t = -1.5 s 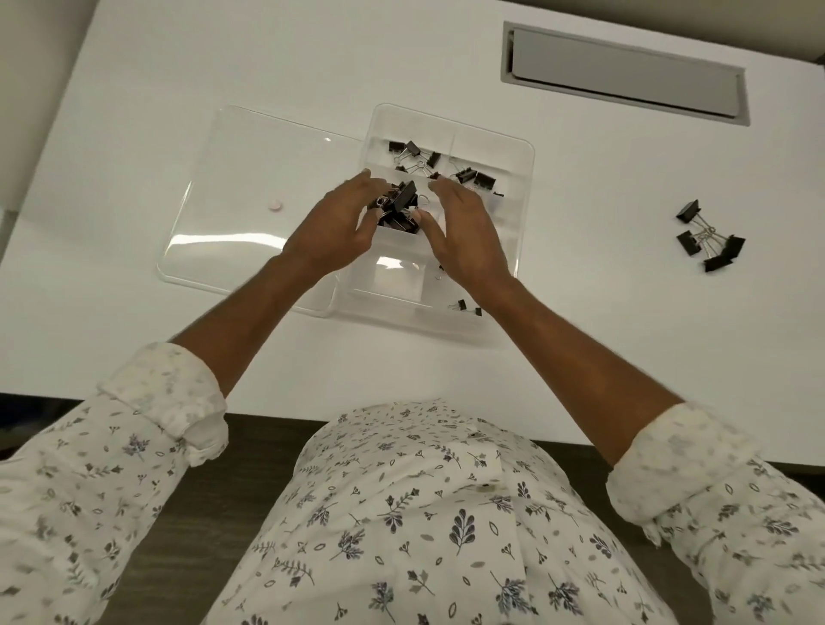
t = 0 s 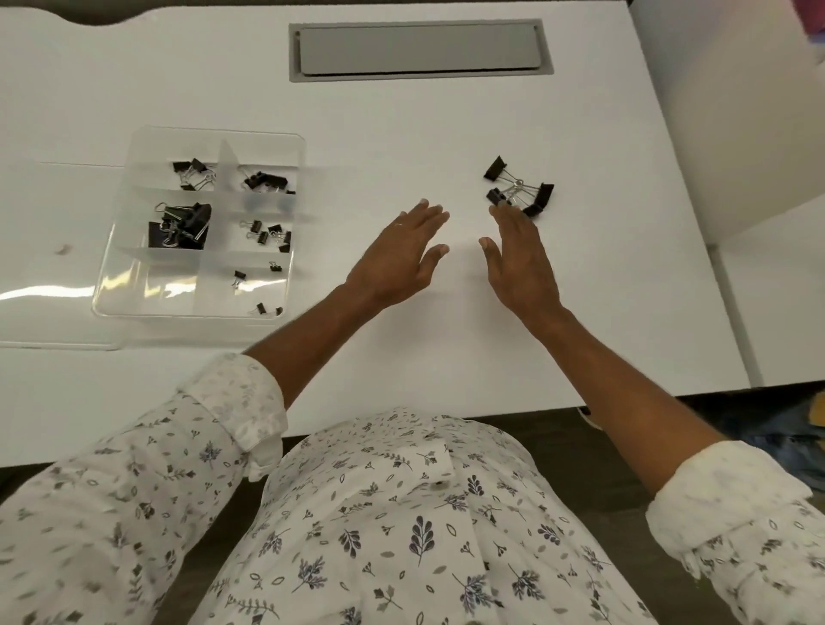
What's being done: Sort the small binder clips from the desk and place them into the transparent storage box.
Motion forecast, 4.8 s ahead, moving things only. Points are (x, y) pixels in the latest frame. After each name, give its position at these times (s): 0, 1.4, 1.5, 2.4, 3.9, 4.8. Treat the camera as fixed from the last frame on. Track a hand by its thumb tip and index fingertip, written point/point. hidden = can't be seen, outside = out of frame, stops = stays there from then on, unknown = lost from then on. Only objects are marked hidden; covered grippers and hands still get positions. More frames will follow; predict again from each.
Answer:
black binder clip: (496, 197) (442, 214) (411, 220) (133, 280) (152, 292) (152, 292)
black binder clip: (531, 209) (495, 240) (472, 242) (190, 270) (188, 301) (188, 301)
left hand: (440, 246)/(439, 216) (441, 208)/(448, 215) (405, 217)/(415, 219) (134, 292)/(120, 268) (418, 203)/(429, 168) (483, 185)/(481, 178)
right hand: (490, 238)/(499, 211) (511, 236)/(499, 236) (483, 236)/(469, 238) (155, 288)/(165, 271) (496, 210)/(501, 189) (538, 212)/(545, 188)

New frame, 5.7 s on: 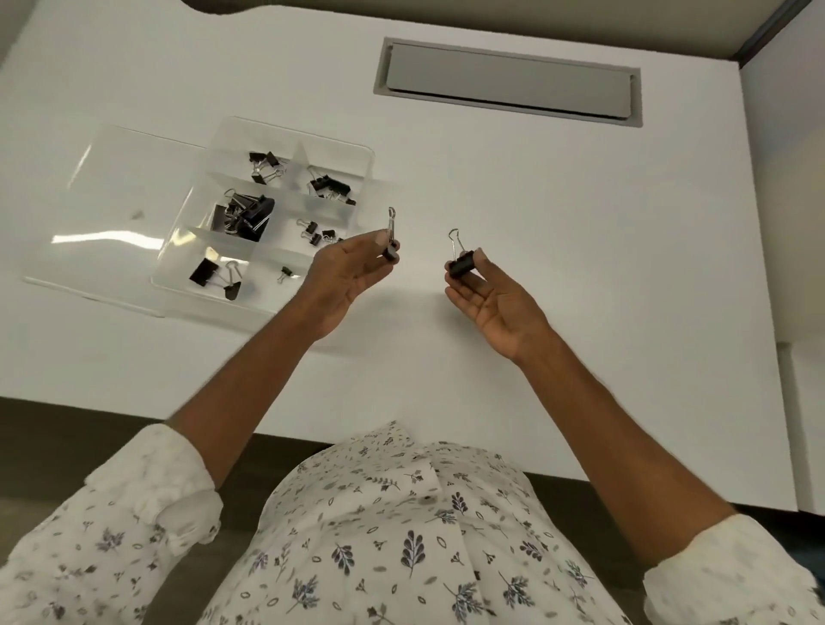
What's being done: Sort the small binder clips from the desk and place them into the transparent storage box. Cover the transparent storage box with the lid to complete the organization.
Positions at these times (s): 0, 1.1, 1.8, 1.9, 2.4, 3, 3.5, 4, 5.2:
black binder clip: (391, 245) (206, 285) stops
black binder clip: (460, 263) hidden (236, 267) stops
transparent plastic lid: (122, 219) (122, 219) (122, 219) (122, 219) (115, 217) (6, 123) (231, 201) (264, 218) (271, 224)
left hand: (376, 242)/(385, 242) (111, 281)/(109, 256) (66, 263)/(50, 238) (64, 262)/(45, 233) (28, 247)/(6, 205) outside (149, 257)/(164, 236) (181, 256)/(162, 217) (232, 253)/(226, 204)
right hand: (468, 256)/(454, 261) (163, 283)/(178, 261) (25, 283)/(60, 239) (32, 277)/(69, 232) (44, 283)/(91, 236) outside (234, 259)/(260, 254) (295, 304)/(317, 286) (276, 265)/(320, 224)

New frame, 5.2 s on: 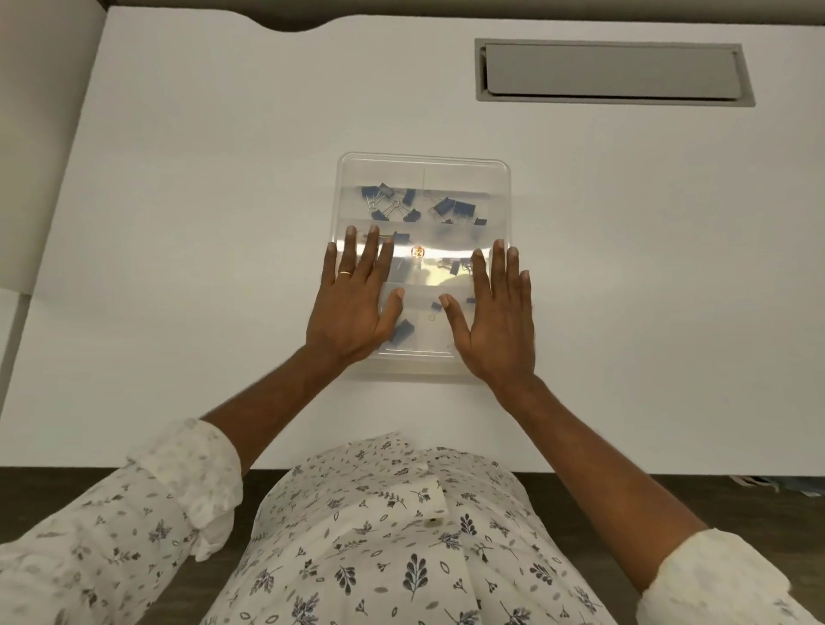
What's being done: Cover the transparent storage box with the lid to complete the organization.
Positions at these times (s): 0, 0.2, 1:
left hand: (399, 290)/(383, 239) (404, 291)/(382, 240) (401, 187)/(377, 158)
right hand: (449, 297)/(488, 250) (440, 298)/(483, 246) (428, 204)/(466, 154)

